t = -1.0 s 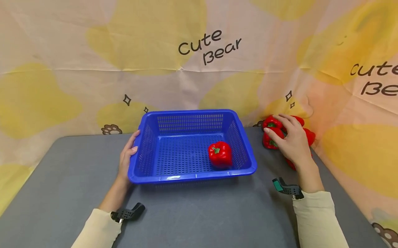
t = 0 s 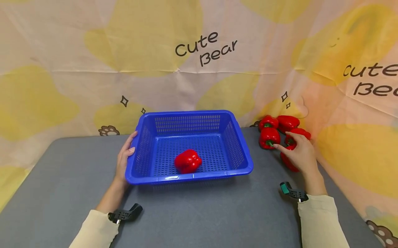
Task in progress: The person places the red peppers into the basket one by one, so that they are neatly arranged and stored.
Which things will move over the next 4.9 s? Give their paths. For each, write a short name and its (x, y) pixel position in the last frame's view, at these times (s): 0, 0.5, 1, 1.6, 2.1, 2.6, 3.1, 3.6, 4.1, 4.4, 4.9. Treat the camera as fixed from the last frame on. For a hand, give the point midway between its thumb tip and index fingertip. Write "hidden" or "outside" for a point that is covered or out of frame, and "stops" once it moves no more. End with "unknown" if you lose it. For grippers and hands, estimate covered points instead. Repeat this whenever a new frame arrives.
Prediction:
red bell pepper: (291, 158) (291, 158) (290, 160) (284, 144) (253, 140) (228, 138) (227, 145) (219, 152) (219, 159) stops
right hand: (280, 140) (279, 148) (280, 151) (275, 132) (247, 128) (221, 128) (215, 138) (209, 146) (209, 151) (207, 153) (207, 155)

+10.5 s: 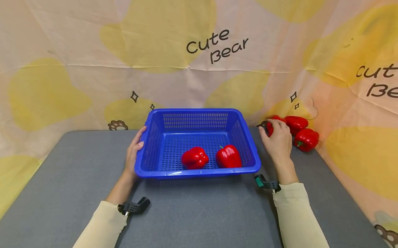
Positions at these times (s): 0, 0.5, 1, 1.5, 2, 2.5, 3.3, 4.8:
red bell pepper: (276, 138) (276, 138) (277, 138) (277, 139) (276, 140) (272, 140) (264, 124) (233, 135)
right hand: (263, 124) (267, 130) (274, 133) (271, 134) (271, 132) (267, 134) (260, 113) (223, 132)

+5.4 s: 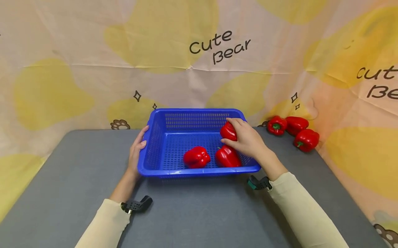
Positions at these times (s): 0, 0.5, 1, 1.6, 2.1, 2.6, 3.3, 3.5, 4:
red bell pepper: (231, 132) (228, 133) (227, 134) (227, 135) (227, 136) (227, 135) (227, 137) stops
right hand: (222, 129) (218, 131) (218, 132) (218, 133) (216, 134) stops

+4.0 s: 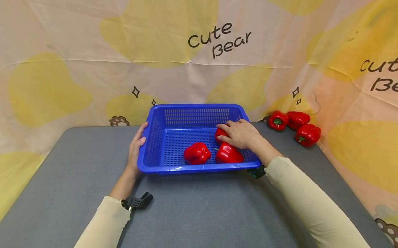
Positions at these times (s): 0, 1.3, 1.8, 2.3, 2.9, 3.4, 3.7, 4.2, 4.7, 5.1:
red bell pepper: (308, 135) (308, 135) (308, 135) (308, 134) (308, 134) (308, 135) (305, 136) (301, 135) (287, 134) (288, 133)
right hand: (216, 132) (244, 115) (289, 123) (300, 128) (306, 130) (305, 134) (305, 133) (306, 131) (289, 130) (289, 129)

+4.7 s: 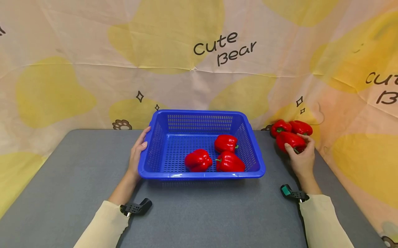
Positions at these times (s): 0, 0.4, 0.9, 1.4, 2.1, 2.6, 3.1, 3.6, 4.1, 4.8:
right hand: (293, 139) (292, 138) (293, 138) (289, 139) (283, 137) (285, 136) stops

